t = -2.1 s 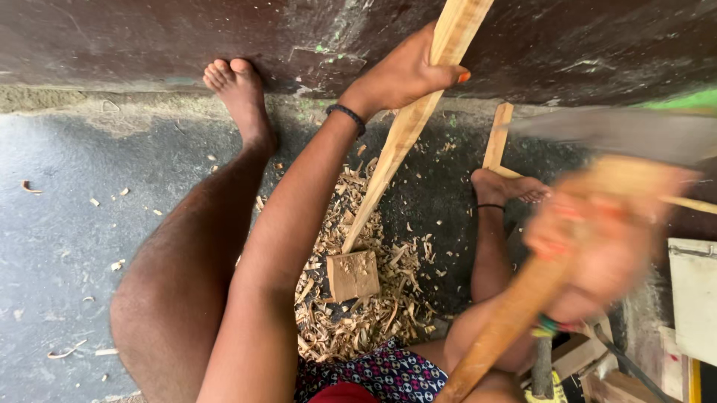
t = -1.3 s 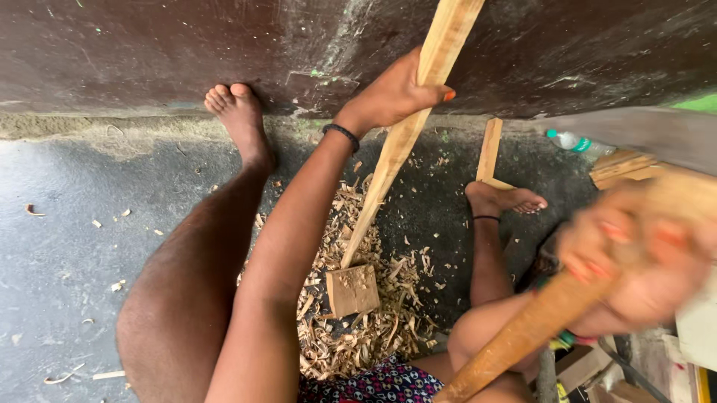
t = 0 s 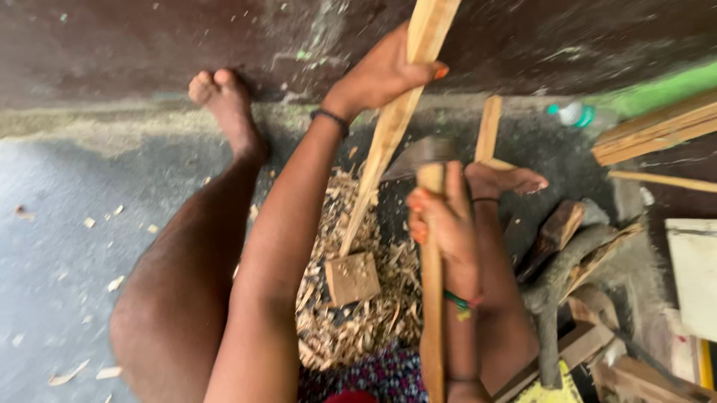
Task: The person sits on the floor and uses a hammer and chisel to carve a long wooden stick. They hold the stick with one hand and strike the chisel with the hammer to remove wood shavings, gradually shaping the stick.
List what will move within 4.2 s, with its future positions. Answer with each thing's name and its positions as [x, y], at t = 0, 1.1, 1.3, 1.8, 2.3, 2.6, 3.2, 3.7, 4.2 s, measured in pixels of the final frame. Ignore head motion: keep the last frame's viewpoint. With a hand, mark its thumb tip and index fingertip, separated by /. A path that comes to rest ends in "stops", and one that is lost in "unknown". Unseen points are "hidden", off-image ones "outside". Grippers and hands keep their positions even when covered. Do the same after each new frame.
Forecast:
wooden-handled adze hammer: [432, 237] [558, 241] [415, 251] [552, 237] [418, 262] [573, 247] [481, 241] [398, 277] [516, 276]
right hand: [424, 195]/[455, 163] [548, 220]/[570, 179] [431, 215]/[448, 185] [586, 189]/[552, 196] [415, 196]/[422, 187] [567, 230]/[580, 191] [455, 208]/[474, 170] [384, 225]/[400, 197] [478, 223]/[495, 184]

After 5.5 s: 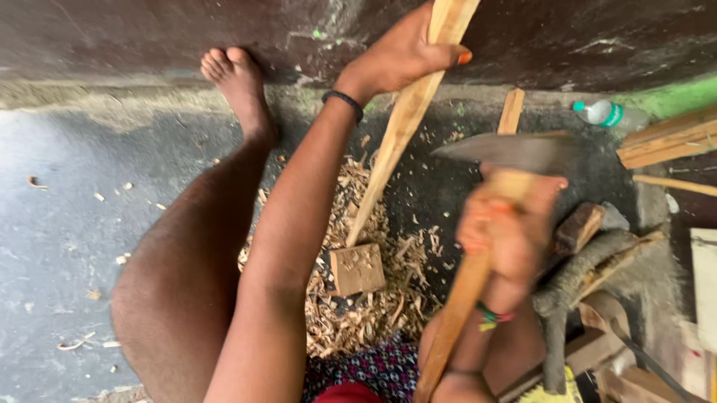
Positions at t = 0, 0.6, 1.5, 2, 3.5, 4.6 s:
long tapered wooden stick: [406, 118] [400, 124] [396, 124] [380, 115] [381, 97] [386, 87]
wooden-handled adze hammer: [484, 244] [434, 252] [427, 282] [373, 297] [374, 303] [372, 291]
left hand: [465, 57]/[463, 23] [461, 56]/[454, 32] [459, 50]/[442, 38] [432, 32]/[399, 3] [412, 27]/[396, 13] [412, 45]/[408, 11]
right hand: [462, 204]/[487, 163] [431, 206]/[453, 173] [420, 238]/[444, 206] [359, 255]/[380, 227] [362, 263]/[373, 245] [362, 285]/[358, 278]

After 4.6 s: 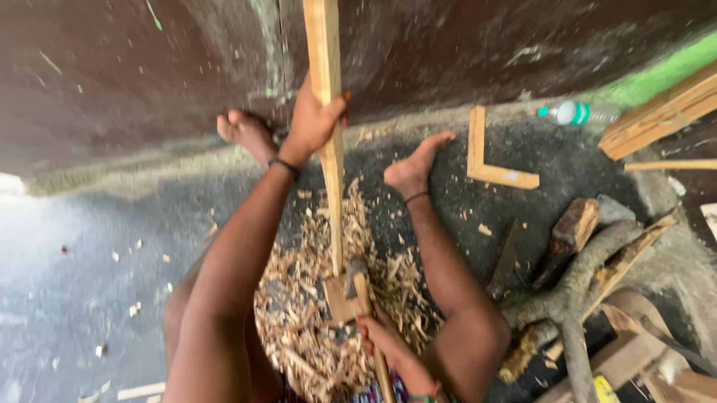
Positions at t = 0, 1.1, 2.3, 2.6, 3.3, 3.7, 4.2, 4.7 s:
long tapered wooden stick: [330, 134] [326, 148] [339, 129] [343, 137] [343, 148] [347, 142] [341, 152] [341, 152]
wooden-handled adze hammer: [370, 322] [374, 329] [387, 264] [471, 253] [496, 251] [399, 280] [487, 261] [442, 241]
left hand: [344, 97]/[335, 71] [342, 86]/[336, 64] [353, 106]/[342, 82] [358, 104]/[348, 77] [362, 98]/[348, 65] [363, 99]/[352, 64] [358, 99]/[349, 69] [357, 94]/[346, 62]
right hand: [358, 318]/[356, 311] [361, 325]/[361, 310] [374, 236]/[362, 235] [495, 263]/[458, 217] [522, 249]/[479, 212] [382, 243]/[371, 248] [527, 261]/[471, 224] [456, 214]/[427, 207]

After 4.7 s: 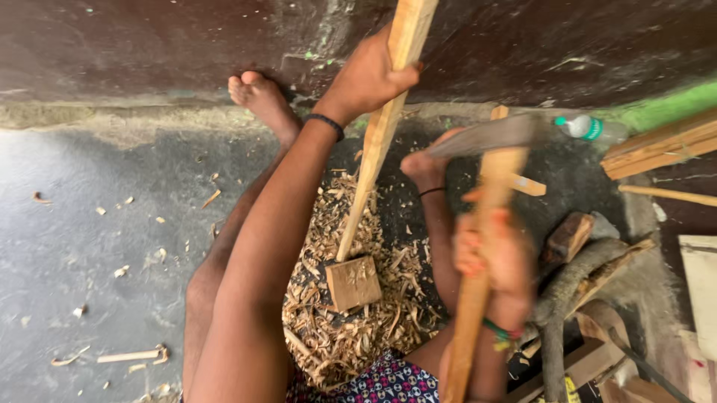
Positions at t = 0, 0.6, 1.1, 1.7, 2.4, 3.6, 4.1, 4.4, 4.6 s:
wooden-handled adze hammer: [484, 237] [433, 244] [464, 240] [551, 231] [459, 236] [410, 260] [522, 252] [401, 265] [403, 277]
left hand: [416, 68]/[408, 31] [421, 77]/[413, 41] [420, 68]/[408, 40] [421, 71]/[410, 40] [417, 66]/[403, 41] [417, 70]/[402, 50] [422, 66]/[407, 44] [423, 65]/[408, 48] [419, 71]/[406, 51]
right hand: [507, 212]/[470, 200] [434, 212]/[416, 214] [476, 216]/[441, 208] [596, 229]/[542, 210] [466, 209]/[442, 208] [398, 234]/[386, 234] [547, 250]/[508, 220] [412, 247]/[395, 245] [396, 248]/[385, 248]

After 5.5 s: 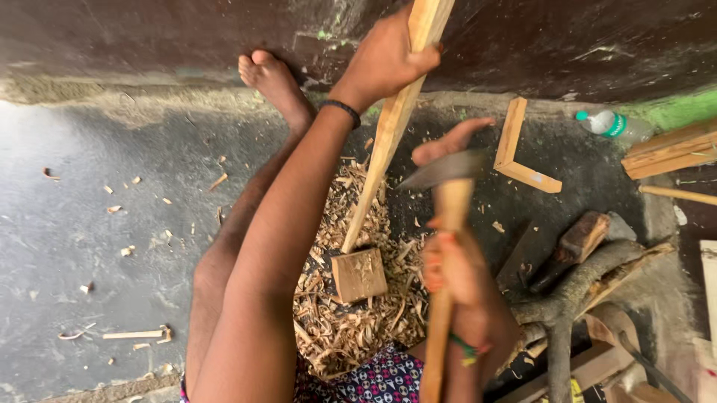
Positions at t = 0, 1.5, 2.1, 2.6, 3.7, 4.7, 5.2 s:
long tapered wooden stick: [393, 121] [397, 119] [386, 118] [388, 125] [378, 124] [388, 127] [386, 132]
wooden-handled adze hammer: [446, 257] [440, 253] [384, 287] [379, 301] [386, 298] [403, 291] [438, 250]
left hand: [438, 46]/[423, 19] [440, 49]/[426, 21] [434, 49]/[421, 26] [435, 42]/[411, 15] [432, 45]/[419, 29] [439, 50]/[418, 27] [449, 43]/[428, 41]
right hand: [446, 233]/[432, 227] [440, 224]/[423, 219] [373, 258]/[365, 261] [360, 283]/[364, 288] [370, 281]/[370, 279] [392, 263]/[387, 260] [432, 228]/[423, 215]

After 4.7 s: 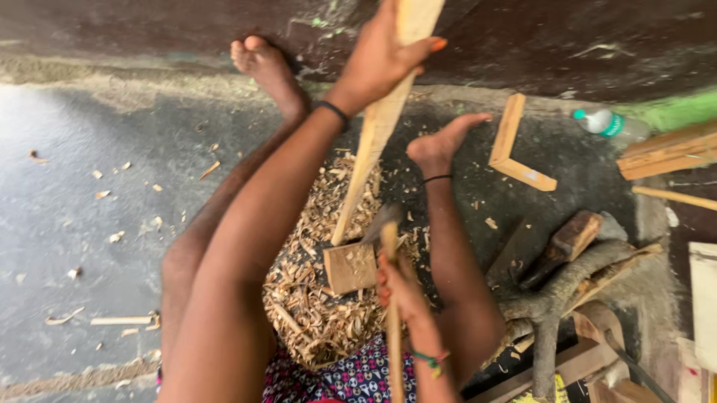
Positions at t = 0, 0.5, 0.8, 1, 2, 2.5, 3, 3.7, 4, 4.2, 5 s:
long tapered wooden stick: [380, 119] [378, 124] [383, 127] [379, 129] [376, 143] hidden hidden [382, 124] [385, 116] [388, 126] [388, 128]
wooden-handled adze hammer: [392, 285] [426, 244] [385, 265] [474, 241] [484, 262] [406, 261] [368, 290] [421, 261] [415, 259] [436, 253] [428, 239]
left hand: [433, 39]/[412, 15] [443, 33]/[423, 31] [450, 26]/[437, 5] [448, 31]/[429, 17] [439, 33]/[429, 30] unknown
right hand: [382, 257]/[377, 253] [420, 222]/[413, 209] [380, 224]/[372, 218] [487, 227]/[465, 199] [488, 259]/[469, 229] [409, 234]/[394, 231] [362, 247]/[354, 253] [417, 232]/[412, 223] [409, 229]/[405, 221] [434, 226]/[427, 211] [423, 212]/[411, 205]

